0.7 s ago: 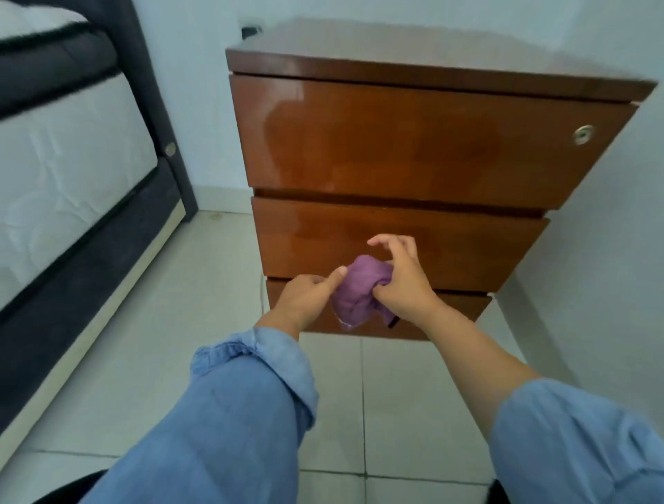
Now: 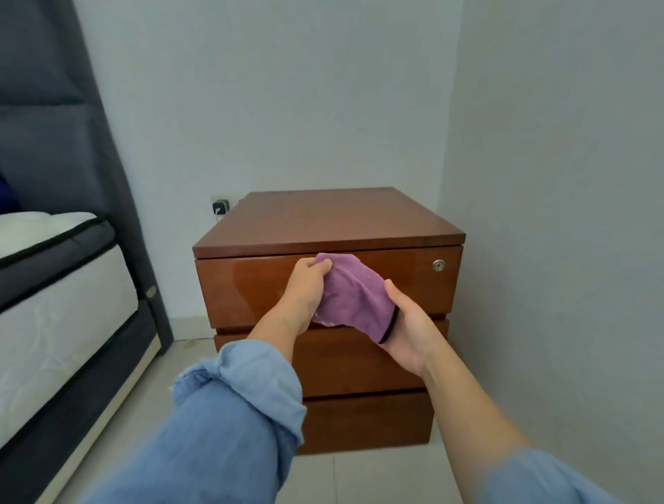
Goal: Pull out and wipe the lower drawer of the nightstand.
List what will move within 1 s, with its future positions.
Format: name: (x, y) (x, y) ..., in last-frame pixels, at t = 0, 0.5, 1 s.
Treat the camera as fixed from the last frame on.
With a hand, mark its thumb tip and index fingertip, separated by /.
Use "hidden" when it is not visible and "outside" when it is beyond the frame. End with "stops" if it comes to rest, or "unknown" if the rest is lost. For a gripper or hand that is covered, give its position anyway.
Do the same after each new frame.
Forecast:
purple cloth with black trim: (353, 294) (393, 199) (391, 217)
left hand: (328, 260)/(328, 260) (357, 181)/(378, 173) (360, 202)/(371, 199)
right hand: (379, 284)/(368, 285) (420, 186)/(410, 162) (415, 207)/(403, 193)

